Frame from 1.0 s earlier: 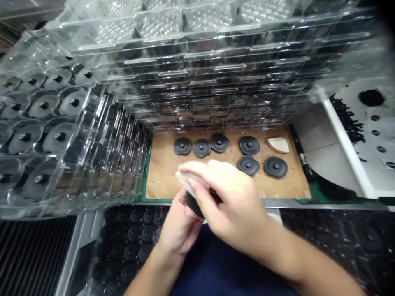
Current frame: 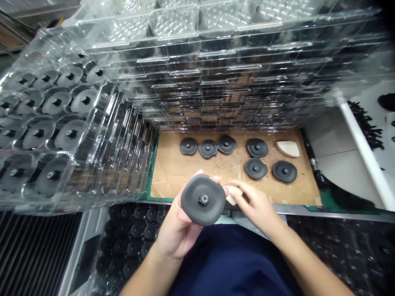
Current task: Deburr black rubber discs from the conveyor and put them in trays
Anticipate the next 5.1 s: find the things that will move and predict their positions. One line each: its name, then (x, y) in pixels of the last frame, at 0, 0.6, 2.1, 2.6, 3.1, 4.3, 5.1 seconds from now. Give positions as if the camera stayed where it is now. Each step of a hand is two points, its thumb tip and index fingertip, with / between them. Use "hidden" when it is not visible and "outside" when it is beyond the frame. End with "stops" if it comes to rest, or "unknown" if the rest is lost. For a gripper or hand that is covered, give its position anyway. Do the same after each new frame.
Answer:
black rubber disc: (203, 200) (221, 215) (223, 222) (204, 222) hidden (199, 193) (214, 227)
cream wedge-shaped sanding pad: (232, 196) hidden (209, 204) (222, 189) (179, 224) (233, 195) (211, 177)
left hand: (197, 211)/(203, 176) (217, 212)/(224, 186) (229, 216)/(239, 208) (200, 221)/(220, 201) unknown
right hand: (233, 193)/(226, 188) (235, 205)/(210, 206) (219, 207)/(200, 214) (222, 184)/(214, 177) (202, 231)/(176, 233) (235, 195)/(223, 190) (250, 204)/(242, 196)

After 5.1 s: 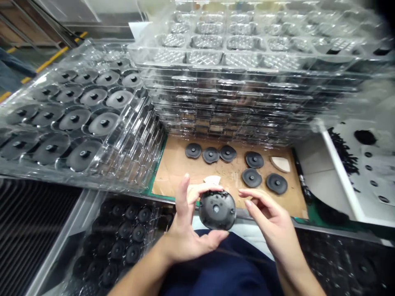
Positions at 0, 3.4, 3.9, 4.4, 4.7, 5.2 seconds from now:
black rubber disc: hidden hidden (211, 198) (183, 179) (204, 189) (230, 195)
cream wedge-shaped sanding pad: (212, 181) (212, 181) (212, 181) (205, 185) (200, 200) (245, 197)
left hand: (222, 233)/(185, 168) (228, 182)/(236, 181) (201, 183)/(221, 190) (175, 179)/(180, 169) (204, 197)/(204, 177) (233, 208)/(227, 178)

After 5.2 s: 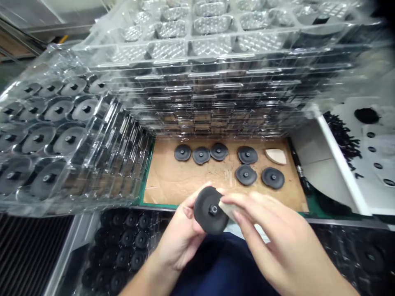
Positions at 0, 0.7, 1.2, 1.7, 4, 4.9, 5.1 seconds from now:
black rubber disc: (212, 210) (209, 210) (185, 194) (181, 195) (207, 212) (180, 207) (184, 203)
cream wedge-shaped sanding pad: (229, 210) (221, 180) (214, 190) (182, 202) hidden (177, 200) (197, 220)
left hand: (211, 229)/(210, 188) (198, 220)/(215, 188) (169, 197)/(188, 178) (184, 200)/(186, 179) (205, 216)/(203, 182) (181, 210)/(187, 187) (172, 217)/(186, 183)
right hand: (236, 216)/(218, 205) (220, 179)/(211, 174) (213, 192)/(209, 184) (177, 198)/(165, 199) (217, 189)/(198, 193) (175, 202)/(164, 202) (192, 213)/(180, 216)

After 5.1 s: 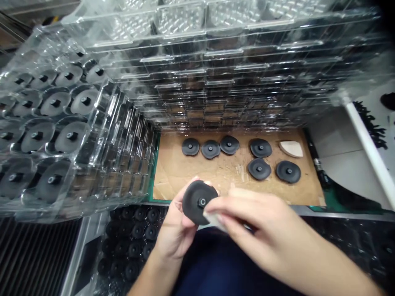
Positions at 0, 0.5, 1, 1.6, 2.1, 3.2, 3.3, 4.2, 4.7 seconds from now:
black rubber disc: (201, 202) (207, 210) (225, 223) (212, 210) (221, 221) hidden hidden hidden hidden
black rubber disc: (191, 147) (191, 147) (191, 147) (191, 147) (191, 147) (191, 147) (191, 147) (193, 217) (190, 188)
cream wedge-shaped sanding pad: (214, 219) (229, 178) (225, 174) (220, 170) (223, 171) (223, 171) (223, 171) (223, 171) (218, 171)
left hand: (192, 219)/(199, 179) (194, 224)/(209, 187) (225, 214)/(223, 187) (189, 213)/(212, 185) (226, 241)/(205, 192) outside outside (177, 197)/(201, 209) (169, 181)/(186, 171)
right hand: (213, 215)/(199, 217) (232, 177)/(221, 175) (245, 197)/(223, 199) (234, 179)/(225, 168) (240, 219)/(233, 203) (202, 223)/(208, 210) (200, 225)/(207, 213) (185, 237)/(167, 204) (222, 177)/(214, 167)

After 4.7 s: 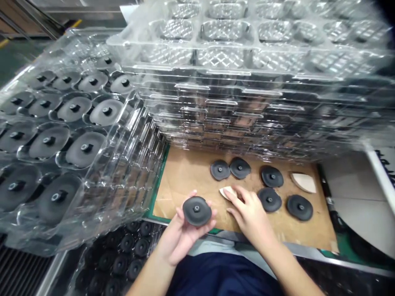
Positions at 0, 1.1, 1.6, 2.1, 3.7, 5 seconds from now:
black rubber disc: (197, 210) (210, 223) (233, 236) hidden (221, 241) hidden
cream wedge-shaped sanding pad: (226, 193) (212, 242) (250, 229) hidden hidden (211, 286)
left hand: (179, 205)/(196, 193) (226, 236)/(217, 198) (251, 270)/(238, 213) unknown
right hand: (232, 203)/(223, 191) (227, 245)/(210, 232) (273, 254)/(254, 241) (261, 240)/(234, 234) (253, 234)/(224, 233) outside/(222, 293)

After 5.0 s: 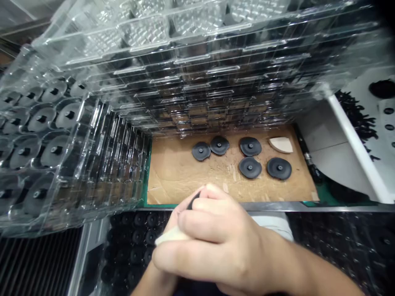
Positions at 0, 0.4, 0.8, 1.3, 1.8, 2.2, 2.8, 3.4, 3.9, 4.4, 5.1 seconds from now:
black rubber disc: hidden (190, 204) (173, 196) (169, 200) (189, 211) (202, 209) (202, 210) (202, 210) (182, 191) (180, 199) (183, 214)
cream wedge-shaped sanding pad: (171, 236) (194, 201) (206, 184) (153, 201) (188, 184) (234, 199) (220, 201) (196, 203) (219, 193) (173, 219) (182, 198)
right hand: (189, 228)/(172, 235) (192, 186)/(174, 195) (204, 186)/(199, 181) (167, 208)/(155, 199) (207, 182)/(187, 189) (239, 193)/(231, 188) (237, 219)/(207, 220) (232, 214)/(209, 207) (219, 192)/(211, 191) (178, 218)/(162, 212) (197, 207)/(182, 209)

